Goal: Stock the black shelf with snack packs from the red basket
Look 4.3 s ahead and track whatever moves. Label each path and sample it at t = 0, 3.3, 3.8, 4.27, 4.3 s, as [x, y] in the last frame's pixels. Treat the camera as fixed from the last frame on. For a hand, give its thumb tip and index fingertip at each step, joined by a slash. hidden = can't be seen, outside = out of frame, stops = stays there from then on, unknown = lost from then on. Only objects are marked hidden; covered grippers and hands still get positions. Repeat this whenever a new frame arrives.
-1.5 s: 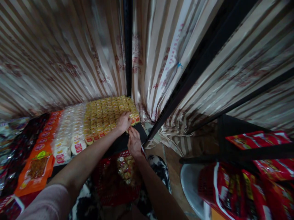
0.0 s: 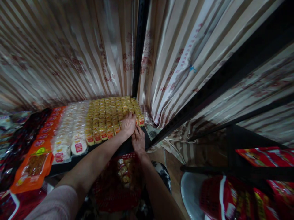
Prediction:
yellow snack pack with red label: hidden [115, 167] [120, 169] [128, 149] [128, 148]
left hand: [133, 120]/[136, 117] [114, 174]/[112, 169] [116, 178]/[118, 176] [126, 159]/[124, 153] [127, 158]/[125, 152]
right hand: [134, 134]/[133, 126] [116, 171]/[115, 170] [121, 173]/[120, 171] [133, 158]/[130, 157] [134, 157]/[131, 156]

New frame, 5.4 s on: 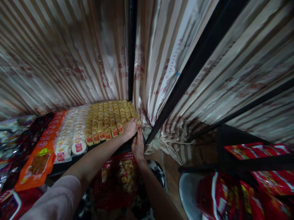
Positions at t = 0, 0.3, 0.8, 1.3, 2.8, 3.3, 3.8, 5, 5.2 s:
yellow snack pack with red label: hidden hidden hidden hidden hidden [110, 175] [117, 168] [126, 125] [131, 125]

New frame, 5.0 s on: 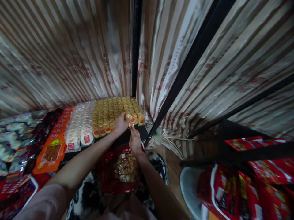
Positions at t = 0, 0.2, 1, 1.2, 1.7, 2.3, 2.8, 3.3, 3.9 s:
yellow snack pack with red label: [130, 119] [134, 119] stops
left hand: [128, 120]/[128, 114] [133, 120]/[134, 114] [134, 120]/[136, 117] [134, 121]/[136, 117] [134, 120]/[136, 117] [136, 127]/[137, 124] [133, 136]/[135, 130] [133, 134]/[134, 126] [131, 135]/[134, 128]
right hand: [133, 136]/[130, 127] [132, 136]/[129, 128] [140, 131]/[139, 122] [140, 132]/[139, 122] [139, 134]/[135, 125] stops

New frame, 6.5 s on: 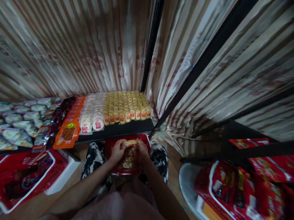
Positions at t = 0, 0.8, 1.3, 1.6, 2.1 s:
yellow snack pack with red label: [131, 143] [136, 131] [135, 119] [134, 116] [133, 114]
left hand: [125, 144]/[126, 141] [133, 130]/[132, 123] [133, 118]/[137, 113] [133, 116]/[135, 111] [131, 126]/[134, 120]
right hand: [138, 138]/[136, 141] [141, 136]/[139, 136] [140, 129]/[138, 124] [136, 125]/[134, 119] [136, 126]/[134, 118]

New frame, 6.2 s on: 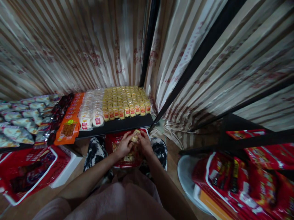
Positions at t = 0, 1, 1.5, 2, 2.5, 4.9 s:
yellow snack pack with red label: [135, 136] [137, 123] [141, 118] [139, 110] stops
left hand: [131, 143]/[135, 134] [134, 124]/[133, 122] [134, 123]/[135, 118] [137, 121]/[139, 116] [137, 123]/[139, 116] unknown

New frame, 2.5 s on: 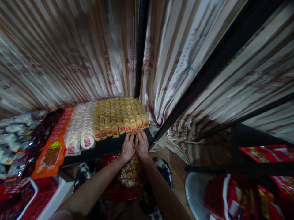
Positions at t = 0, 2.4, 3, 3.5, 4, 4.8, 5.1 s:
yellow snack pack with red label: hidden hidden hidden [127, 168] [128, 160] [138, 136] [142, 127]
right hand: [138, 137]/[134, 130] [132, 171]/[130, 164] unknown

